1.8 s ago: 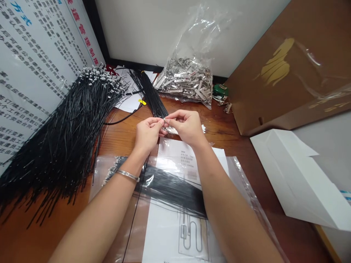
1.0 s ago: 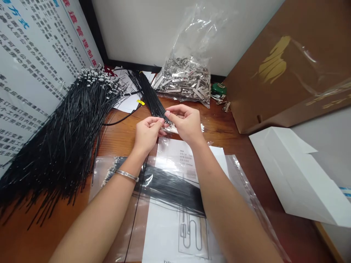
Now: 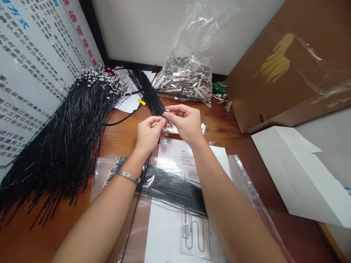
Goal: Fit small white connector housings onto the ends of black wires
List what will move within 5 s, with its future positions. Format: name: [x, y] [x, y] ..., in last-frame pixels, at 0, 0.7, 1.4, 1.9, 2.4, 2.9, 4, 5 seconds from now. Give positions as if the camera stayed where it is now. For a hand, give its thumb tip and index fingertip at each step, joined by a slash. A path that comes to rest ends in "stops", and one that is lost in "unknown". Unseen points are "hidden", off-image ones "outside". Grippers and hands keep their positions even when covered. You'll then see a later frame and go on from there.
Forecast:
thin black wire: [141, 186] [142, 175] [148, 170] hidden hidden hidden hidden hidden
left hand: [168, 118]/[166, 121] [169, 117]/[168, 119] [177, 125]/[179, 117] [86, 100]/[89, 89] [147, 103]/[154, 108] [149, 112]/[152, 115] stops
right hand: [163, 113]/[165, 110] [174, 108]/[176, 107] [183, 99]/[182, 107] [164, 120]/[163, 121] [165, 128]/[162, 129] [165, 127]/[163, 128] [167, 128]/[163, 129] [168, 126]/[166, 127]

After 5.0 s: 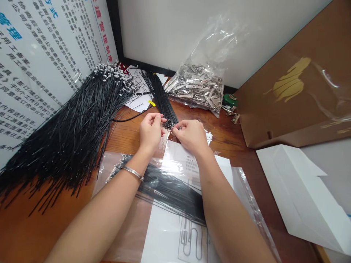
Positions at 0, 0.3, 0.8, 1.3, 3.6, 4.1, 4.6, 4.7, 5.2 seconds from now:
thin black wire: hidden hidden hidden hidden [177, 137] [181, 136] [177, 136] [174, 149] [161, 147]
left hand: [159, 114]/[162, 117] [159, 115]/[162, 117] [160, 115]/[163, 117] [170, 125]/[173, 119] [183, 121]/[179, 125] [183, 121]/[181, 127] [182, 121]/[179, 124] [188, 129]/[184, 132] [178, 114]/[171, 130]

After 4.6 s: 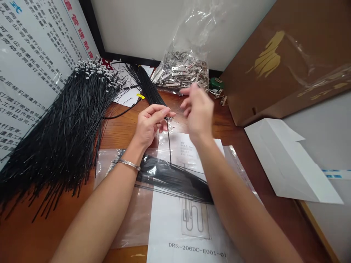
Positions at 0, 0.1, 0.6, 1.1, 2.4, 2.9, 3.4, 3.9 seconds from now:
thin black wire: [167, 126] [167, 139] [154, 138] [159, 146] [144, 177] [145, 174] [150, 177] [146, 174]
small white connector housing: hidden hidden hidden hidden [179, 107] [167, 108] stops
left hand: [170, 110]/[168, 114] [176, 117]/[173, 120] [166, 104]/[161, 121] [178, 114]/[169, 131] [169, 112]/[170, 113] [165, 110]/[166, 110] [170, 111]/[168, 113] [171, 111]/[167, 117]
right hand: [187, 84]/[172, 91] [179, 95]/[164, 103] [164, 117]/[159, 134] [173, 106]/[172, 117] [181, 107]/[180, 109] [167, 111]/[168, 110] [170, 107]/[169, 106] [169, 108]/[169, 106]

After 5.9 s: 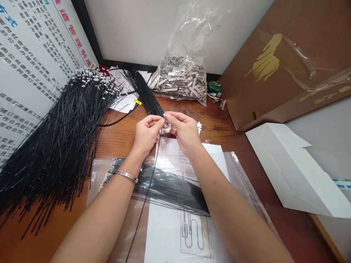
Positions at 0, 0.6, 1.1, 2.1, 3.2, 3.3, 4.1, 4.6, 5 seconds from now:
thin black wire: [149, 188] [148, 189] [149, 189] [145, 189] [141, 176] stops
right hand: [165, 116]/[166, 115] [162, 119]/[163, 118] [164, 118]/[165, 118] [165, 120]/[166, 120] [167, 121]/[162, 122] [167, 120]/[162, 122] [167, 121]/[162, 124] stops

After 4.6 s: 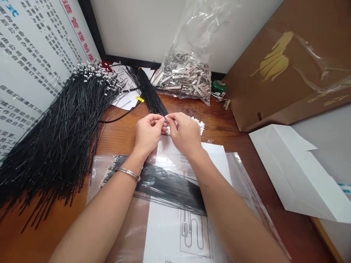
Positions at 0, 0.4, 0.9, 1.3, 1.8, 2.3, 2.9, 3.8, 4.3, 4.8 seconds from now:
small white connector housing: [166, 118] [166, 118] [164, 117] [165, 118] [165, 118] [165, 118] [167, 117] [173, 121] [174, 123] [170, 119]
left hand: [167, 118]/[165, 121] [166, 120]/[166, 122] [166, 117]/[163, 120] [168, 118]/[166, 121] [167, 118]/[165, 120] [171, 117]/[165, 120] [173, 116]/[166, 119] [174, 121]/[171, 124] [175, 123]/[173, 126] [173, 120]/[168, 122]
right hand: [169, 118]/[166, 121] [170, 120]/[166, 123] [168, 118]/[166, 121] [170, 119]/[166, 123] [169, 119]/[168, 123] [170, 119]/[166, 118] [172, 118]/[168, 122] [174, 118]/[176, 127] [175, 121]/[177, 130] [173, 119]/[170, 126]

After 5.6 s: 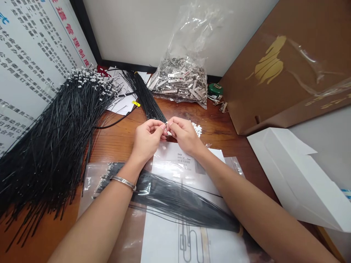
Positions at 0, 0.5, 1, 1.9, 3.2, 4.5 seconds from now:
thin black wire: [139, 178] [139, 179] [140, 179] [139, 178] [140, 178] [154, 190]
left hand: [169, 125]/[165, 128] [168, 125]/[165, 129] [165, 128]/[164, 136] [164, 127]/[160, 134] [165, 128]/[162, 135] [164, 124]/[163, 129]

